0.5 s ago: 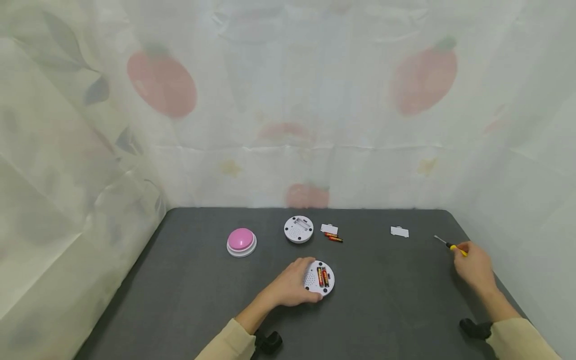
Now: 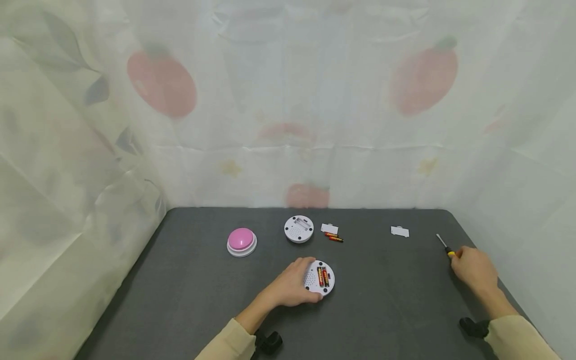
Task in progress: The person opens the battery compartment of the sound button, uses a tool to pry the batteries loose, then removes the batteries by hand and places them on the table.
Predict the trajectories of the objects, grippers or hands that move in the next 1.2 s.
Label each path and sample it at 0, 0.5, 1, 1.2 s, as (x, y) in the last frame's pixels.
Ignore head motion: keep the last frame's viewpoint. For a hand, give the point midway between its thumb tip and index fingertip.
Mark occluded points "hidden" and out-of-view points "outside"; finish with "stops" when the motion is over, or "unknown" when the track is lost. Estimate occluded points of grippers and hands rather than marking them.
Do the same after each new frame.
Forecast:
yellow-handled screwdriver: (450, 253) (452, 255) (462, 275) hidden
right hand: (455, 260) (456, 254) (441, 240) (429, 236)

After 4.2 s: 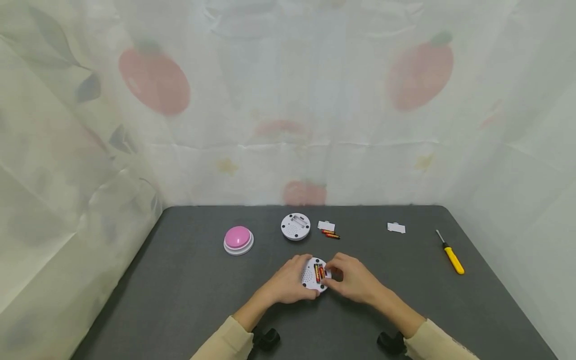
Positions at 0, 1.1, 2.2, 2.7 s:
orange and black battery: (322, 273) (322, 272) (333, 265) (354, 250)
right hand: (318, 280) (318, 280) (330, 269) (353, 254)

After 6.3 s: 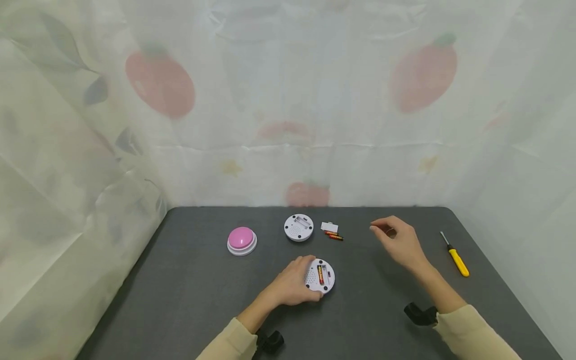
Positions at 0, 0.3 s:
right hand: (368, 230) (352, 239)

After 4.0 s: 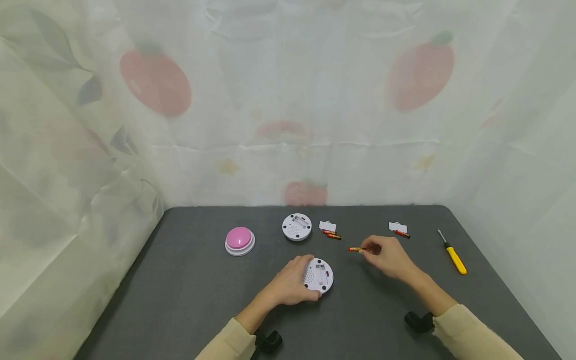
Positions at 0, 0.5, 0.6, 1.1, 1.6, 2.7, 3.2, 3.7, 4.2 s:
round sound button with white underside: (318, 276) (318, 276) (318, 276) (318, 276) (318, 276) (321, 276) (334, 273) (352, 262) (363, 248)
orange and black battery: (357, 250) (386, 236) (390, 237) (406, 240) stops
left hand: (311, 278) (311, 278) (311, 278) (311, 278) (311, 278) (312, 276) (320, 272) (338, 262) (350, 247)
right hand: (358, 254) (386, 241) (391, 241) (406, 244) (407, 244) (345, 270) (336, 279) (354, 267) (365, 251)

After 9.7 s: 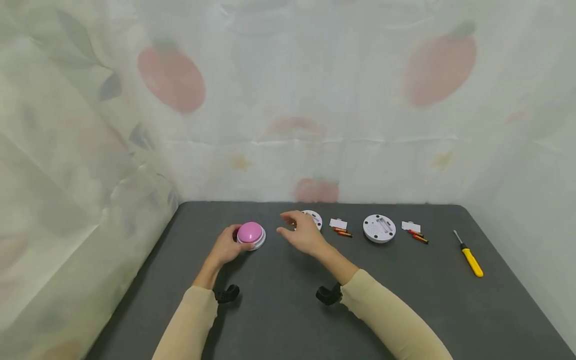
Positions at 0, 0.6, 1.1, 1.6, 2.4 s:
pink sound button: (250, 235) (251, 235) (251, 235) (254, 241) (269, 247)
left hand: (240, 237) (240, 238) (241, 238) (245, 245) (259, 251)
right hand: (273, 224) (255, 233) (251, 237) (254, 243) (269, 248)

